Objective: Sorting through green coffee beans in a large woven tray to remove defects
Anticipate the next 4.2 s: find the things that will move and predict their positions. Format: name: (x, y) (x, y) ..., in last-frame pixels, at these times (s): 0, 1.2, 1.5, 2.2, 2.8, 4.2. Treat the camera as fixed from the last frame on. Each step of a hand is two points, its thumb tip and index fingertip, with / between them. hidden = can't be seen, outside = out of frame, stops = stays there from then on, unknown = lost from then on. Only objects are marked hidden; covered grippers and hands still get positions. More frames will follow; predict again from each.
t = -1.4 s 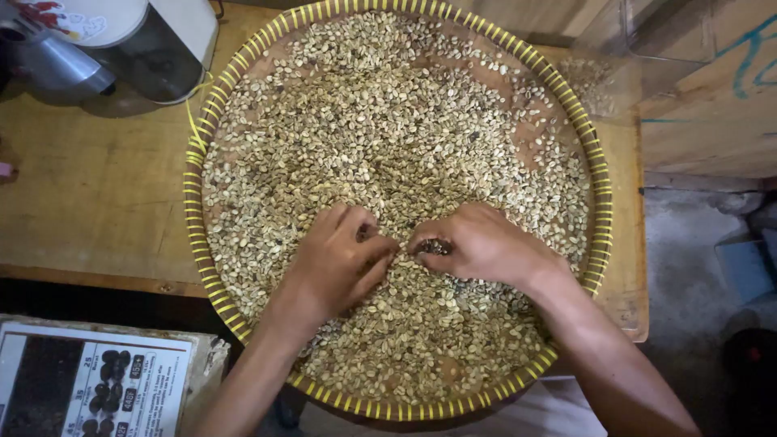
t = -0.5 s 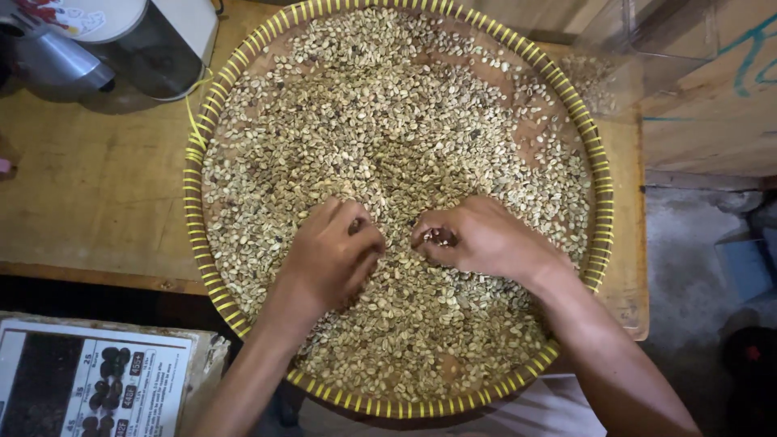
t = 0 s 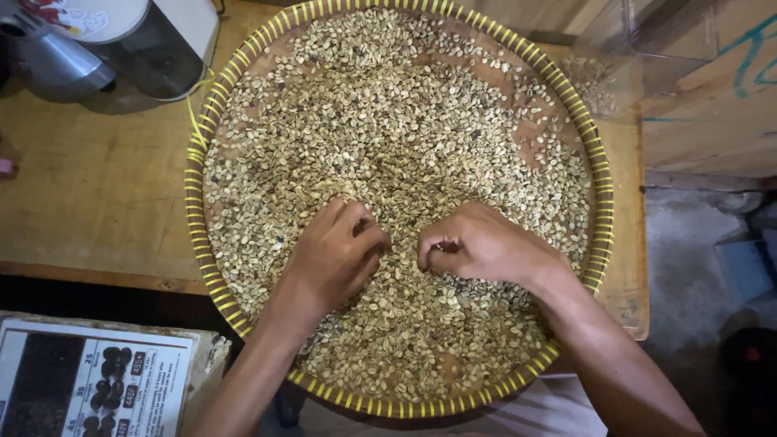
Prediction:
left hand: (377, 249)/(373, 248) (382, 257)/(380, 259) (388, 257)/(394, 253) (394, 256)/(385, 250) (392, 252)/(396, 243) (392, 254)/(398, 239)
right hand: (422, 263)/(410, 255) (420, 240)/(411, 237) (438, 206)/(432, 214) (440, 208)/(445, 219) (436, 243)/(430, 226) (448, 206)/(440, 210)

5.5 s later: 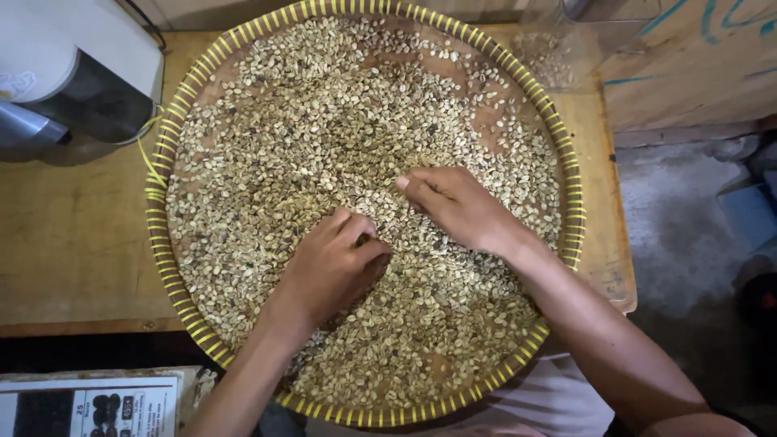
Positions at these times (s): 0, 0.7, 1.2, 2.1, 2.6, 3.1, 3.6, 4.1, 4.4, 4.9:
left hand: (379, 260)/(377, 258) (372, 246)/(380, 235) (365, 241)/(368, 234) (378, 251)/(379, 246) (353, 237)/(345, 238) (305, 204)/(298, 206) (283, 198)/(277, 198) (306, 208)/(292, 198) (321, 221)/(314, 211) (285, 217)/(285, 213)
right hand: (410, 179)/(414, 215) (388, 131)/(366, 150) (396, 138)/(382, 139) (391, 139)/(351, 149) (417, 122)/(391, 121) (377, 186)/(393, 182) (303, 321)/(306, 255) (374, 195)/(378, 182) (356, 213)/(353, 211) (345, 240)/(340, 237)

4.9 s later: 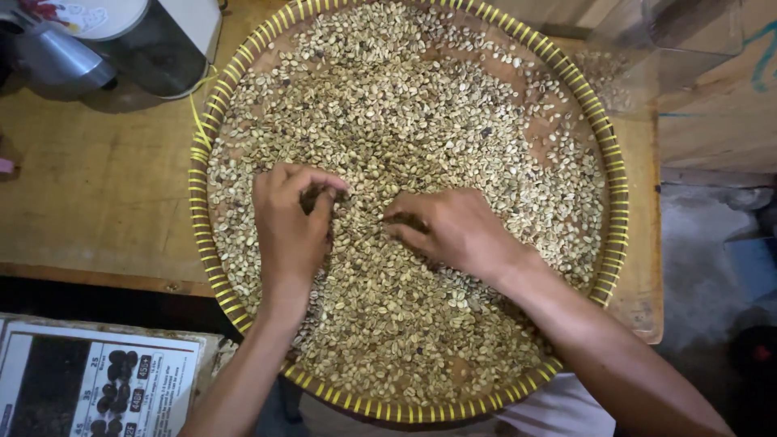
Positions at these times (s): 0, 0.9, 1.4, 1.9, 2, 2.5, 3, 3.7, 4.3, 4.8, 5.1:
handful of defective coffee beans: hidden hidden hidden hidden hidden hidden (431, 228) hidden hidden (426, 208) hidden
left hand: (336, 199)/(339, 195) (352, 199)/(344, 189) (372, 211)/(358, 192) (387, 235)/(385, 228) (390, 237)/(386, 231) (390, 220)/(387, 220) (415, 231)/(404, 216) (418, 242)/(412, 235) (417, 234)/(412, 233) (414, 213)/(403, 203) (348, 170)/(346, 169)
right hand: (396, 231)/(390, 227) (410, 213)/(402, 204) (409, 242)/(406, 211) (424, 205)/(415, 201) (423, 206)/(415, 201) (421, 208)/(414, 202) (417, 197)/(399, 222) (458, 139)/(465, 175) (453, 152)/(459, 177) (423, 179)/(393, 191) (434, 168)/(421, 194)

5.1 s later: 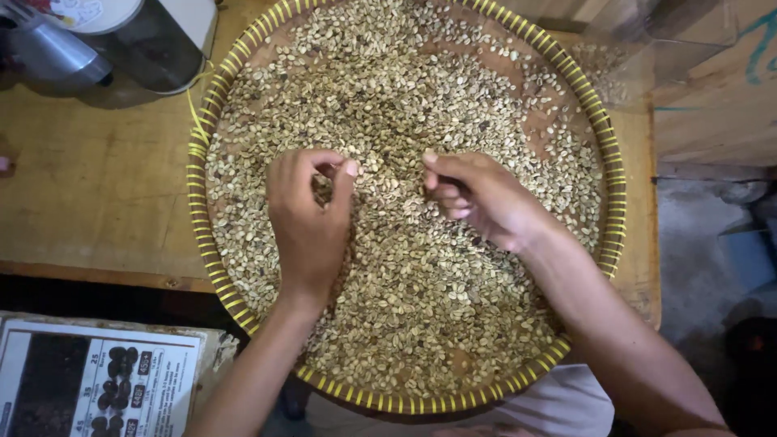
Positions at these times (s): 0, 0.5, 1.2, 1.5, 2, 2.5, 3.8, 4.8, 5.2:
left hand: (349, 165)/(346, 164) (379, 220)/(382, 206) (373, 218)/(376, 211) (374, 215)/(377, 208) (377, 209)/(377, 203) (399, 213)/(400, 201) (372, 186)/(372, 183) (360, 193)/(352, 181) (357, 194)/(354, 180)
right hand: (434, 162)/(422, 188) (429, 182)/(407, 195) (409, 232)/(400, 231) (412, 210)/(407, 213) (432, 182)/(412, 187) (418, 200)/(405, 196) (437, 176)/(419, 187) (398, 270)/(386, 226) (410, 215)/(400, 202)

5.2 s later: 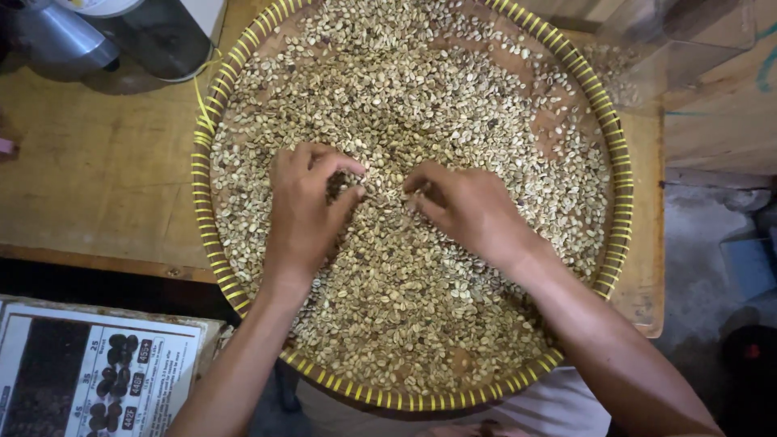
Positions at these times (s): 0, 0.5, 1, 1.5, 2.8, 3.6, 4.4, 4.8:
left hand: (362, 188)/(360, 173) (332, 165)/(332, 156) (338, 171)/(335, 163) (374, 208)/(372, 194) (393, 242)/(388, 236) (379, 190)/(378, 184) (375, 185)/(386, 171) (368, 194)/(366, 181)
right hand: (415, 211)/(404, 198) (394, 227)/(371, 217) (344, 252)/(345, 248) (425, 184)/(412, 206) (421, 199)/(412, 193) (433, 184)/(428, 172) (423, 175)/(393, 191) (421, 175)/(421, 176)

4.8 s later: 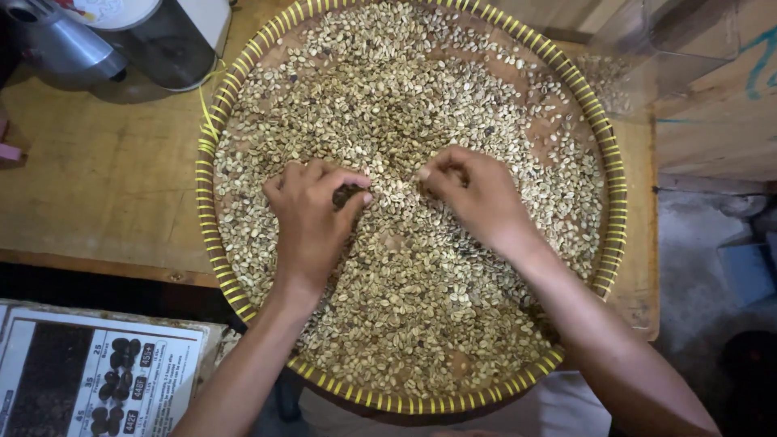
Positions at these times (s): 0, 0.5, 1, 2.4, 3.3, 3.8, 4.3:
left hand: (369, 199)/(367, 187) (339, 181)/(346, 173) (352, 180)/(349, 169) (368, 221)/(368, 208) (365, 236)/(368, 233) (353, 213)/(360, 210) (377, 240)/(373, 233)
right hand: (421, 181)/(421, 182) (394, 256)/(371, 256) (401, 239)/(386, 237) (410, 216)/(408, 221) (416, 207)/(405, 211) (425, 190)/(409, 194) (427, 188)/(410, 192)

